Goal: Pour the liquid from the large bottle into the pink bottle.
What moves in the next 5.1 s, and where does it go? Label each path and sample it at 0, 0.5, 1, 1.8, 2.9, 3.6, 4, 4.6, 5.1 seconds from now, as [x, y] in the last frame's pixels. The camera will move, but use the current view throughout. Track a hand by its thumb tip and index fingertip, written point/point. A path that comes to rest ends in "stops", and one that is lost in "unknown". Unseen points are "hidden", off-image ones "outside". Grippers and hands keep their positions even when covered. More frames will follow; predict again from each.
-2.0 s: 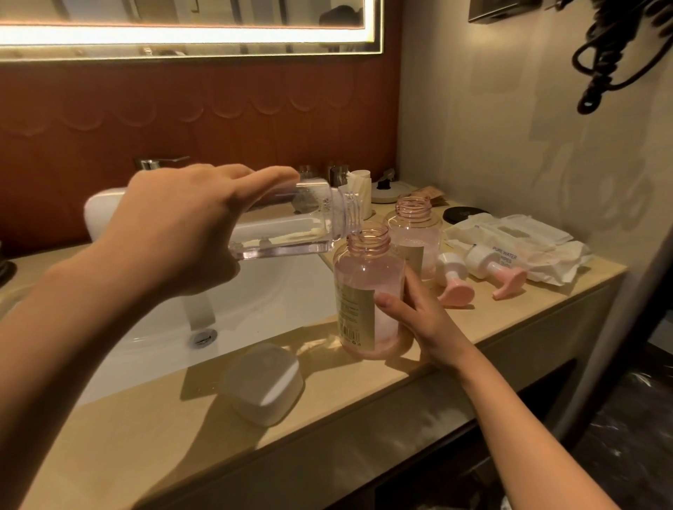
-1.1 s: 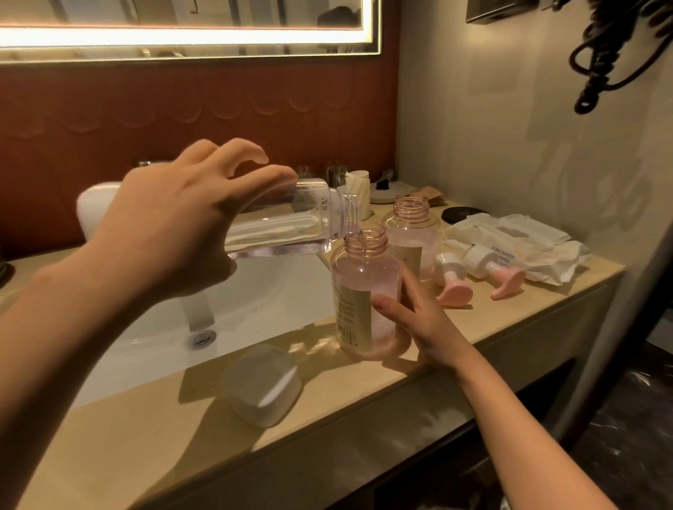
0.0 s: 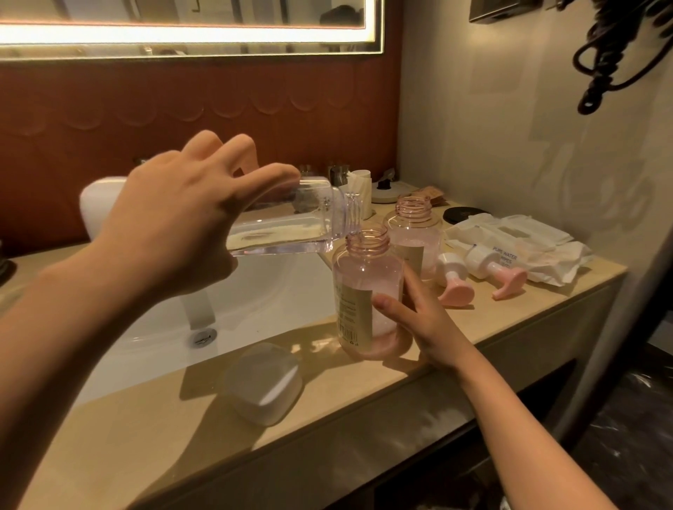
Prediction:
left hand: [217, 260]/[280, 176] [216, 259]/[280, 175] [217, 257]/[282, 173] [217, 251]/[285, 172] [219, 245]/[285, 166] [217, 240]/[285, 164] stops

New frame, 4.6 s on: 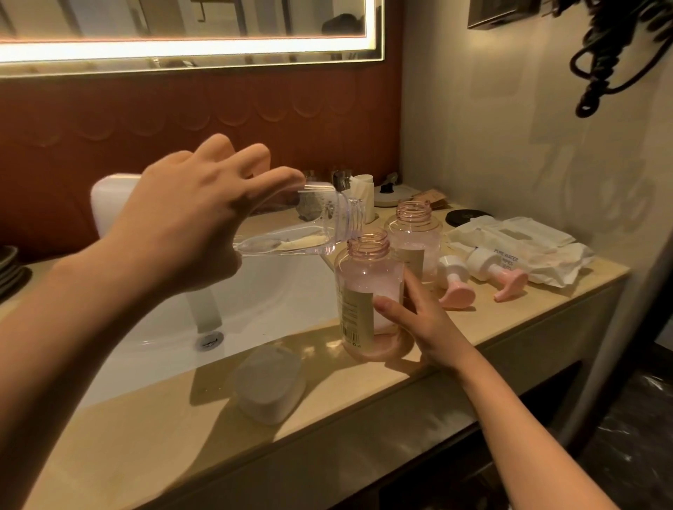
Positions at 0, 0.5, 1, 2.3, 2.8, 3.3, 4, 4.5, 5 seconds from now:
large clear bottle: [228, 215] [228, 213] [228, 212] [228, 205] [229, 202] [229, 201] [230, 197] [233, 188] [248, 155]
left hand: [223, 246]/[287, 173] [224, 244]/[289, 171] [224, 243]/[290, 171] [227, 223]/[296, 161] [229, 218]/[298, 161] [228, 217]/[299, 157] [231, 212]/[300, 155] [225, 201]/[305, 152] [266, 178]/[328, 140]

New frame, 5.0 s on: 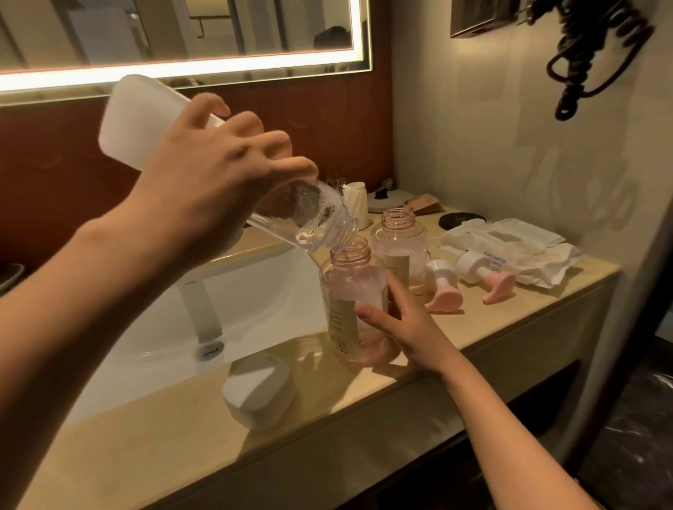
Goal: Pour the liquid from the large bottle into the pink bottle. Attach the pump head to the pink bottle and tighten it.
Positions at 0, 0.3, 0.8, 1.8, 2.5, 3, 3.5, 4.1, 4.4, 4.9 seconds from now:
large clear bottle: [229, 174] [243, 155] [273, 140] [216, 242] [165, 298] [123, 345] [137, 339] [138, 344] [140, 346] [144, 344]
white bottle cap: [259, 391] [259, 391] [259, 391] [259, 391] [259, 391] [253, 394] [262, 373] [59, 243] [65, 257] [50, 257]
pink labeled bottle: [356, 304] [356, 303] [354, 304] [351, 307] [326, 314] stops
left hand: [247, 194]/[305, 155] [267, 189]/[326, 154] [299, 184]/[349, 150] [244, 249]/[286, 181] [195, 340]/[158, 247] [179, 346]/[97, 289] [198, 363]/[105, 298] [198, 357]/[103, 301] [204, 361]/[106, 301] [203, 359]/[109, 300]
right hand: [353, 306]/[352, 271] [353, 309]/[351, 271] [353, 308]/[350, 270] [352, 307]/[350, 268] [376, 303]/[397, 248] [209, 428]/[227, 343] [227, 389]/[231, 337] [2, 263]/[7, 197] outside/[18, 214] outside/[19, 233]

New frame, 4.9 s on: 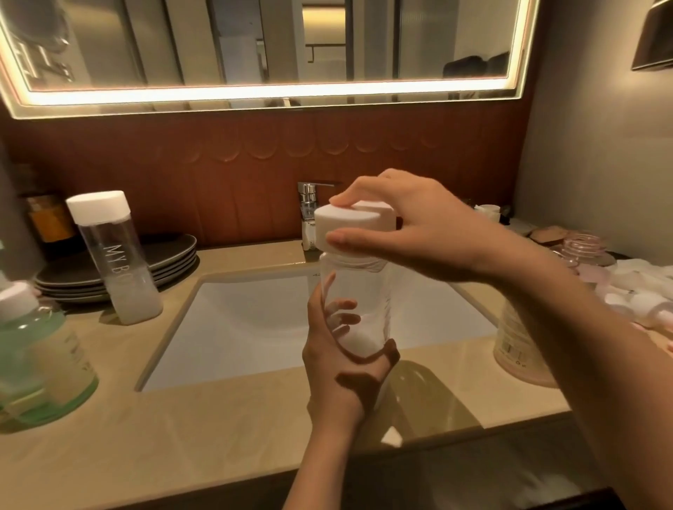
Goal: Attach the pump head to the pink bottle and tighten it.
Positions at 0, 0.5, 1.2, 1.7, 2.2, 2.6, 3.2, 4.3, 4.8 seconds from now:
large clear bottle: [356, 315] [357, 314] [358, 314] [358, 316] [356, 313] [354, 309] [360, 314] [509, 225] [511, 231]
white bottle cap: [354, 228] [353, 232] [357, 231] [349, 233] [351, 231] [352, 228] [357, 230] [516, 171] [518, 180]
left hand: [399, 340]/[338, 273] [400, 342]/[343, 275] [399, 346]/[343, 277] [407, 341]/[344, 276] [403, 337]/[342, 279] [398, 333]/[327, 278] [421, 344]/[329, 263] [461, 280]/[475, 286] [467, 298]/[468, 290]
right hand: [322, 234]/[321, 207] [317, 193]/[329, 191] [343, 127]/[377, 157] [287, 221]/[360, 218] [299, 236]/[300, 218] [300, 210]/[320, 215] [322, 233]/[327, 194] [496, 166]/[498, 152] [498, 174]/[500, 158]

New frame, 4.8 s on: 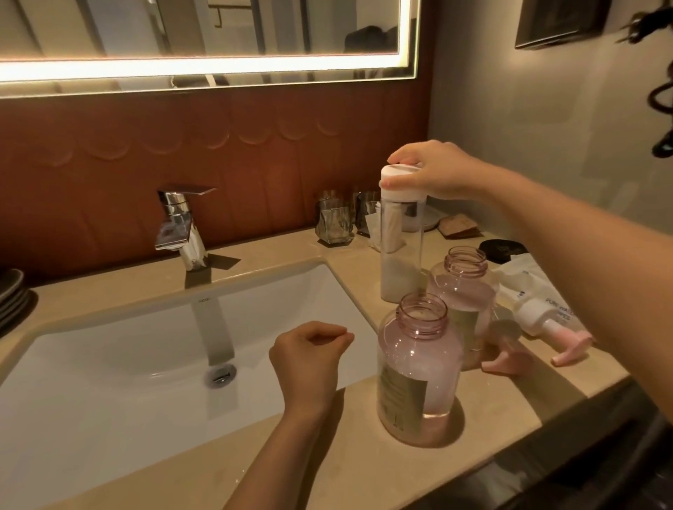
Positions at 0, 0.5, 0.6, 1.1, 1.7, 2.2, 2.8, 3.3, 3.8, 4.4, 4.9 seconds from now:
pink and white pump head: [505, 345] [505, 345] [505, 345] [505, 345] [515, 352] [619, 287] [524, 116] [433, 255] [421, 281] [425, 284] [422, 290]
left hand: [354, 333]/[351, 326] [382, 375]/[348, 330] [433, 395]/[368, 330] [481, 424]/[356, 319] [463, 410]/[367, 316] [464, 413]/[374, 319] [464, 409]/[369, 320] [461, 408]/[364, 321] [458, 412]/[365, 324] [459, 419]/[366, 323] [459, 420]/[365, 326]
right hand: [379, 178]/[385, 156] [449, 159]/[441, 153] [489, 185]/[477, 177] [519, 343]/[500, 318] [518, 369]/[495, 335] [606, 291]/[602, 256] [516, 85]/[489, 116] [411, 240]/[405, 241] [403, 274]/[395, 267] [405, 307]/[407, 268] [411, 308]/[406, 266]

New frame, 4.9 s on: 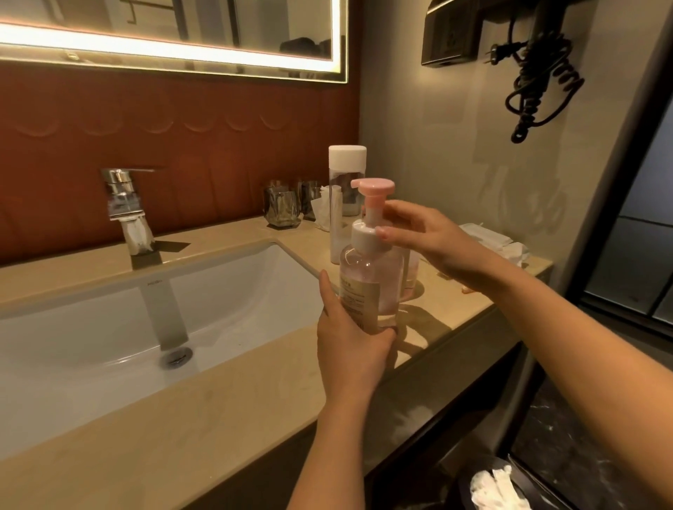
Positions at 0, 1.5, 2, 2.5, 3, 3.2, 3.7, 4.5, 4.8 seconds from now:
left hand: [402, 326]/[325, 265] [399, 323]/[350, 277] [399, 322]/[354, 277] [399, 322]/[353, 279] [398, 322]/[354, 279] [398, 323]/[354, 280] [398, 323]/[354, 280] [401, 322]/[363, 282] [402, 322]/[366, 282]
right hand: [365, 228]/[358, 205] [355, 231]/[367, 215] [368, 231]/[364, 213] [363, 231]/[355, 213] [361, 221]/[358, 207] [354, 232]/[368, 214] [353, 241]/[365, 213] [358, 230]/[360, 205] [402, 235]/[409, 203]

